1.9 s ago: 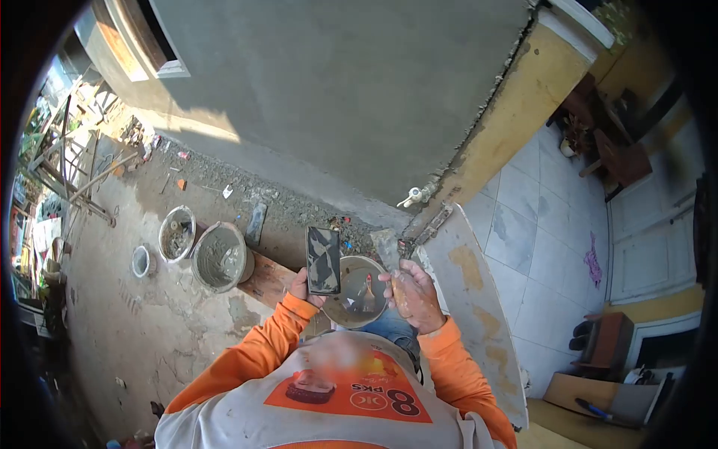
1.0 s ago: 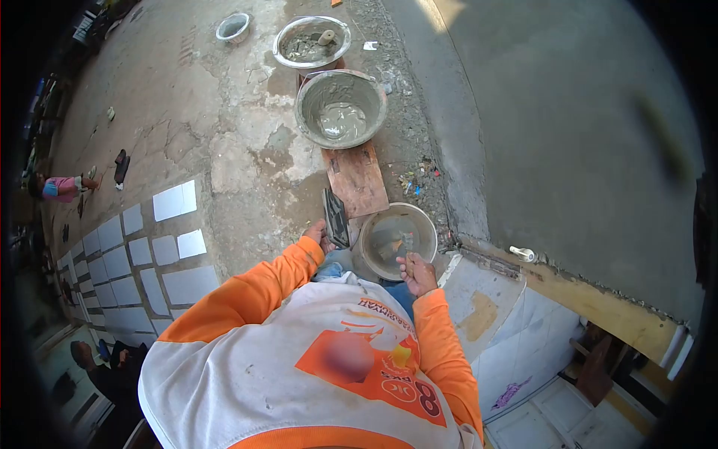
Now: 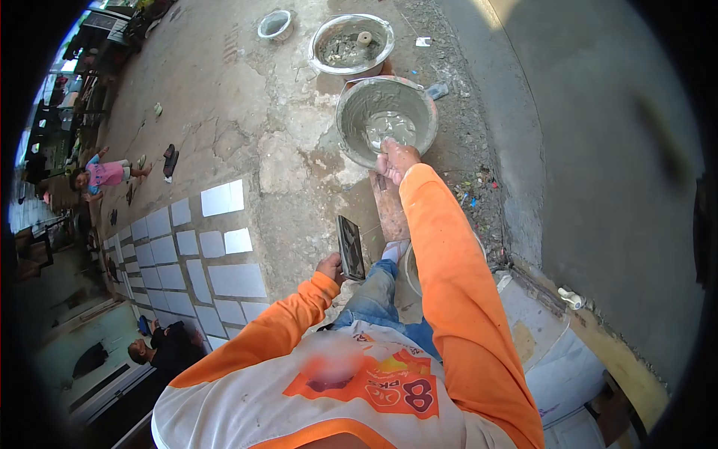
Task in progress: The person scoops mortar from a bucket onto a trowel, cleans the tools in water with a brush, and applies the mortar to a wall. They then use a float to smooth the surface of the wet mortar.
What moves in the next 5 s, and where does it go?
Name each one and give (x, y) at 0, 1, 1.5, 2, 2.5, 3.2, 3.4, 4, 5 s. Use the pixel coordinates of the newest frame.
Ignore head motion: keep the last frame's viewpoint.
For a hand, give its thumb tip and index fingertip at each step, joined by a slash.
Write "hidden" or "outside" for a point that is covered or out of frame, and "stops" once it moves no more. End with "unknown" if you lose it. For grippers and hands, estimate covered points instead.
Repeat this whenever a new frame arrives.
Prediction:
black rectangular plastering float: (350, 247) (428, 269) (429, 258) (430, 268) (435, 259) (436, 248) (437, 248) (440, 249) (439, 266)
paintbrush with orange-tipped handle: (444, 260) (444, 260) (457, 256) (456, 263) (468, 260) (460, 278) (459, 280) (461, 286) (471, 273)
left hand: (338, 250)/(345, 250) (424, 266)/(424, 266) (429, 257)/(423, 255) (429, 266)/(425, 263) (433, 261)/(429, 254) (436, 252)/(430, 247) (436, 249)/(432, 246) (438, 250)/(440, 252) (436, 259)/(439, 263)
right hand: (386, 137)/(380, 153) (447, 261)/(449, 262) (454, 256)/(458, 253) (455, 265)/(460, 257) (467, 257)/(470, 254) (459, 277)/(465, 272) (459, 280)/(465, 276) (465, 291)/(472, 286) (475, 274)/(474, 271)

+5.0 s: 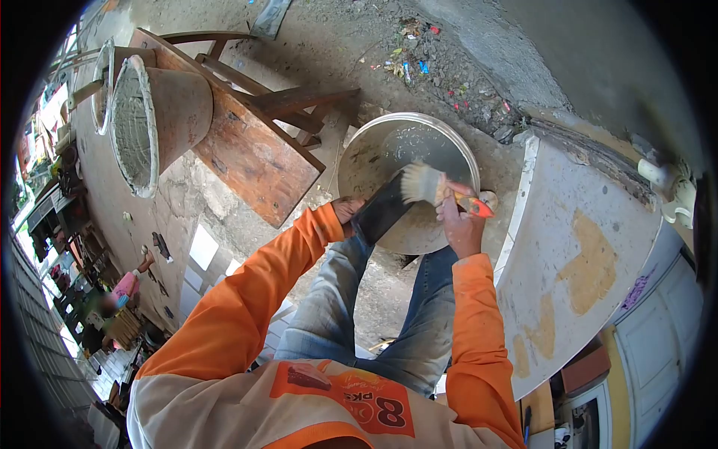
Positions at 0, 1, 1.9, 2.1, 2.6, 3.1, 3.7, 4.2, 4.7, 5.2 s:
black rectangular plastering float: (383, 208) (365, 215) (374, 230) (388, 262) (527, 407) hidden hidden hidden hidden hidden
paintbrush with orange-tipped handle: (444, 189) (473, 192) (444, 188) (444, 188) hidden hidden hidden hidden hidden hidden
left hand: (367, 203)/(383, 200) (334, 215)/(363, 208) (356, 232)/(360, 225) (369, 263)/(375, 257) (465, 415)/(484, 407) unknown
right hand: (443, 194)/(441, 188) (478, 186)/(472, 182) (434, 258)/(458, 242) (436, 338)/(457, 322) outside/(561, 428) unknown

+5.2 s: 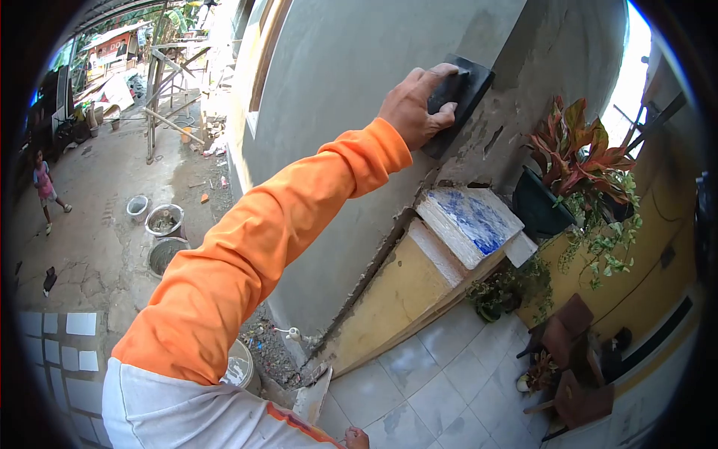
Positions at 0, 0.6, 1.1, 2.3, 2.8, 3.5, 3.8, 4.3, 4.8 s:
black rectangular plastering float: (457, 104) (396, 139) (398, 172) (348, 186) (345, 154) (380, 143) (340, 224) (380, 164) (388, 175)
left hand: (443, 106)/(446, 70) (385, 140)/(382, 109) (384, 178)/(385, 149) (345, 184)/(340, 162) (339, 159)/(333, 136) (372, 155)/(372, 128) (343, 213)/(341, 190) (378, 163)/(375, 135) (380, 180)/(381, 151)
right hand: (346, 427)/(350, 425) (349, 434)/(350, 432) (349, 425)/(352, 424) (351, 435)/(353, 435) outside/(346, 448) outside/(332, 441) outside/(334, 444) (321, 444)/(327, 435) (317, 447)/(324, 439)

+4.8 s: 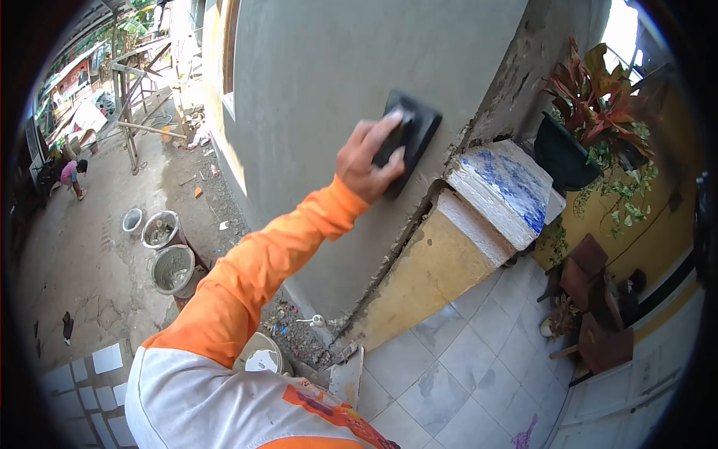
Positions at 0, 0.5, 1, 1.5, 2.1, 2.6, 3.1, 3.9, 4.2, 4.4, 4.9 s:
black rectangular plastering float: (406, 141) (410, 179) (394, 202) (401, 191) (433, 117) (366, 237) (444, 129) (435, 266) (515, 100) (519, 86) (536, 90)
left hand: (396, 148)/(394, 113) (396, 191)/(399, 160) (389, 205)/(391, 175) (389, 201)/(391, 171) (431, 128)/(433, 90) (363, 243)/(361, 220) (407, 82)/(444, 60) (358, 304)/(381, 329) (323, 360)/(326, 363) (283, 357)/(282, 360) (259, 357)/(257, 362)
right hand: (361, 429)/(366, 420) (359, 429)/(365, 420) (358, 429)/(364, 421) (354, 425)/(361, 419) (356, 425)/(363, 420) (351, 420)/(357, 416) (496, 354)/(488, 308) (463, 265)/(484, 200) (534, 76)/(536, 71) (529, 62)/(538, 64) (550, 74)/(552, 82)

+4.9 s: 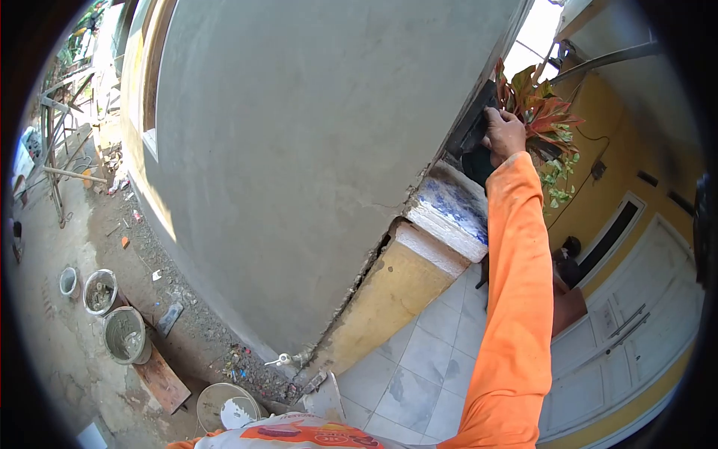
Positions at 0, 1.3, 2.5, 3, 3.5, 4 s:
black rectangular plastering float: (472, 119) (474, 290) (372, 222) (311, 285) (359, 244) (348, 270)
left hand: (240, 409)/(241, 415) (254, 389)/(257, 395) (351, 245)/(364, 207) (306, 297)/(304, 274) (348, 264)/(354, 228) (337, 289)/(341, 260)
right hand: (487, 104)/(487, 109) (497, 286)/(495, 254) (366, 440)/(366, 441) outside (375, 447)/(372, 448) outside

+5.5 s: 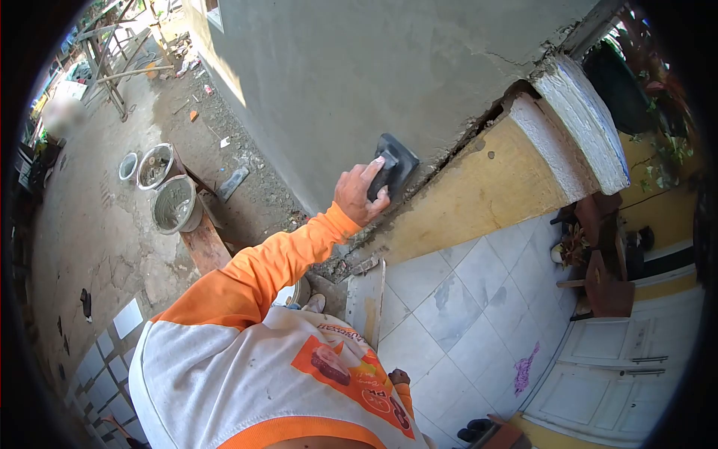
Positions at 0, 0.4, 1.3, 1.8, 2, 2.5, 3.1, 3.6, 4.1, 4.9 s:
black rectangular plastering float: (393, 169) (314, 300) (352, 300) (397, 202) (415, 174) (373, 163) (347, 174) (327, 168) (293, 277) (300, 310)
left hand: (379, 186)/(378, 155) (308, 301)/(306, 293) (289, 310)/(295, 310) outside outside outside outside outside (362, 156)/(386, 163) (384, 176)/(395, 178)
right hand: (393, 367)/(392, 365) (366, 382)/(364, 381) (360, 302)/(365, 283) (387, 205)/(410, 211) (411, 176)/(435, 180) (365, 167)/(376, 155) (340, 174)/(351, 165) (320, 171)/(332, 164) (293, 275)/(306, 279) (303, 311)/(312, 315)

